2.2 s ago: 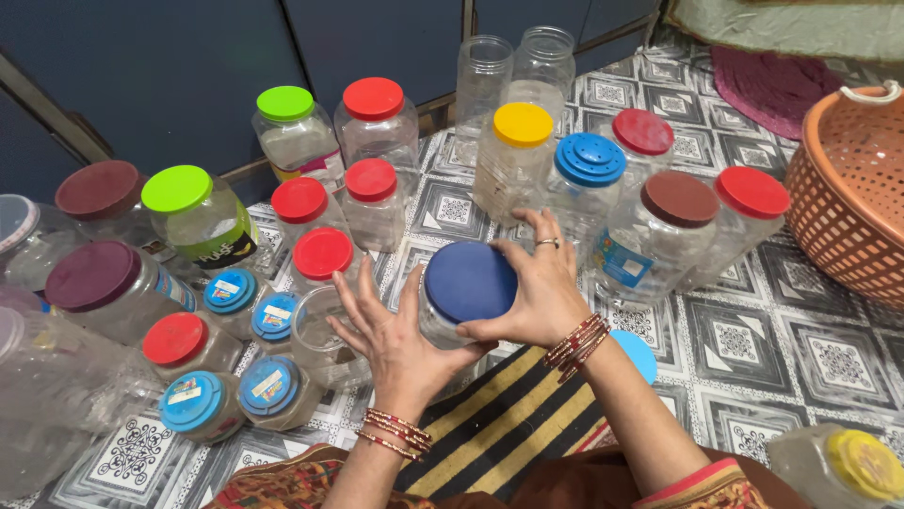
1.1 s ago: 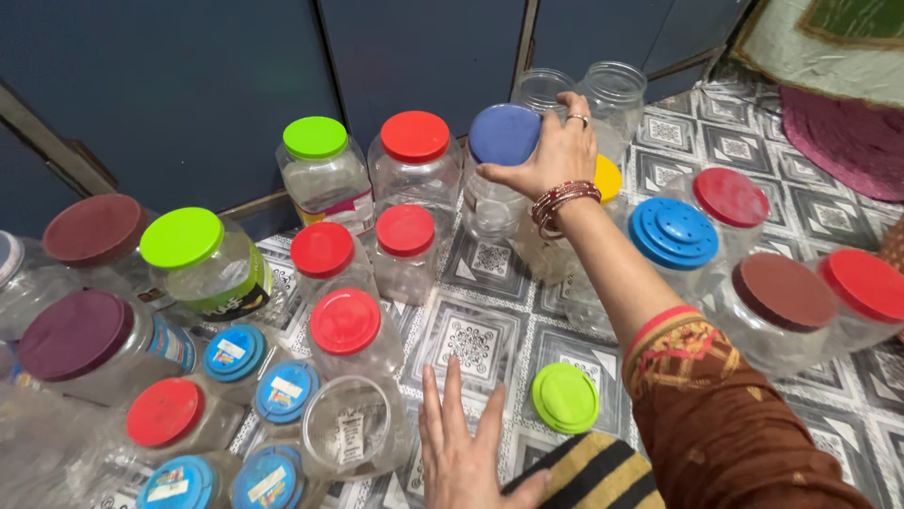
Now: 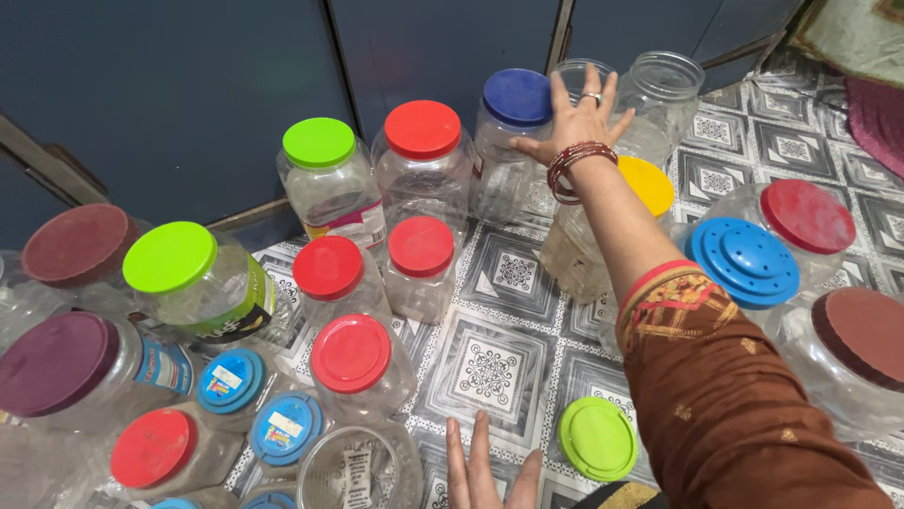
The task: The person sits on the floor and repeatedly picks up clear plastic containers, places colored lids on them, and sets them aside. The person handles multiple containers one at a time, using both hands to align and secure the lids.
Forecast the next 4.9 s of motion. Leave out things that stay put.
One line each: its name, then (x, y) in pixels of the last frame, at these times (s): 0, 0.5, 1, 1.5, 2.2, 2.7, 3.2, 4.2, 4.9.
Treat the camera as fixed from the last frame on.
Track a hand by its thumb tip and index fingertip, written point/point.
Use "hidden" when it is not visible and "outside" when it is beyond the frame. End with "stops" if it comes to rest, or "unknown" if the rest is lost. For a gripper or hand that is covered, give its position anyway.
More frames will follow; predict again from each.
tall clear plastic jar: (572, 120) (572, 120) (579, 123) (623, 79) (557, 472) outside outside (540, 508) outside
lime green ridged lid: (597, 438) (597, 438) (597, 438) (597, 438) (597, 438) (597, 438) (597, 438) (606, 407) outside
left hand: (537, 468)/(534, 458) (532, 468)/(530, 459) (539, 480)/(530, 462) outside/(521, 447) outside/(476, 447) outside/(477, 447) outside/(489, 459) outside/(491, 458) outside/(522, 483)
right hand: (511, 151)/(555, 75) (585, 141)/(585, 90) (595, 119)/(591, 106) (694, 36)/(706, 18) (620, 493)/(628, 480) outside (620, 492)/(630, 425) (600, 460)/(635, 376) outside/(617, 454)

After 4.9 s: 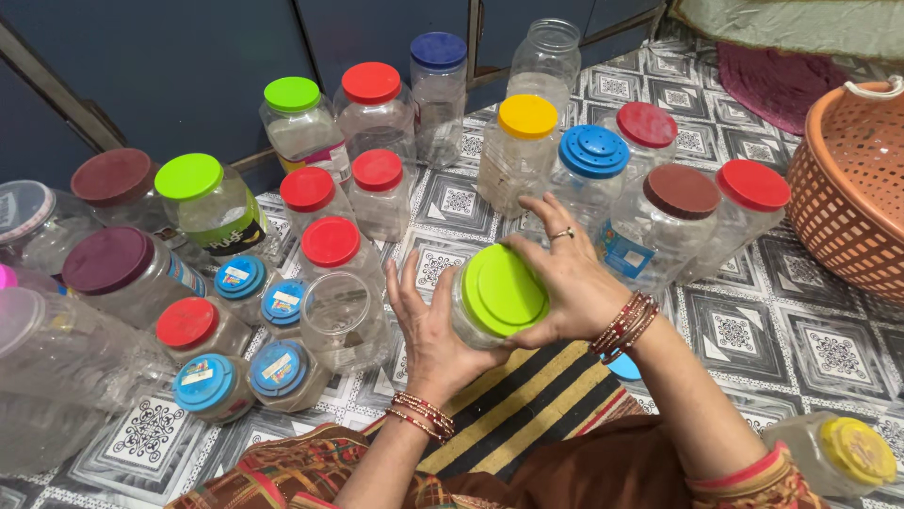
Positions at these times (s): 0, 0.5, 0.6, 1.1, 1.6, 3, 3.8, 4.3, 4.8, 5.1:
lime green ridged lid: (504, 290) (496, 287) (496, 288) (494, 287) (491, 289) (497, 294) (493, 276) stops
left hand: (512, 346)/(452, 269) (512, 341)/(449, 267) (510, 341)/(448, 266) (509, 340)/(455, 265) (509, 345)/(457, 259) (506, 355)/(465, 261) (504, 346)/(452, 261) (498, 347)/(454, 264) stops
right hand: (517, 343)/(507, 238) (509, 339)/(499, 238) (510, 338)/(496, 238) (505, 336)/(494, 241) (498, 344)/(491, 245) (510, 354)/(500, 250) (466, 313)/(521, 254) (482, 331)/(511, 250) (474, 330)/(512, 257) (481, 337)/(507, 249)

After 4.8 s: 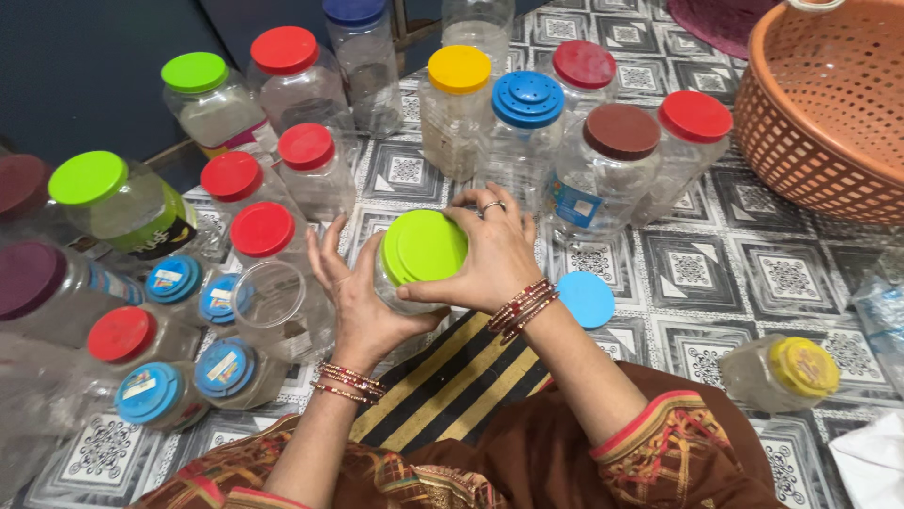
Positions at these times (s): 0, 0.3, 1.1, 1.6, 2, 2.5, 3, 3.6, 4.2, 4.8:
tall clear plastic jar: (415, 280) (406, 283) (406, 288) (407, 286) (406, 284) (408, 289) (404, 287) (404, 290) (403, 285) (413, 229)
lime green ridged lid: (425, 249) (421, 249) (418, 253) (420, 252) (419, 252) (419, 256) (415, 255) (420, 263) (422, 254) (419, 188)
left hand: (441, 314)/(385, 239) (438, 313)/(378, 238) (436, 312)/(375, 231) (437, 312)/(381, 235) (436, 310)/(376, 232) (432, 318)/(381, 234) (427, 318)/(384, 231) (433, 328)/(395, 235) (428, 320)/(384, 225) (422, 291)/(367, 214)
right hand: (411, 302)/(447, 220) (421, 308)/(441, 213) (417, 309)/(433, 213) (415, 306)/(441, 216) (422, 312)/(434, 215) (420, 312)/(434, 218) (414, 312)/(435, 215) (417, 319)/(430, 213) (428, 312)/(435, 207) (427, 241)/(437, 142)

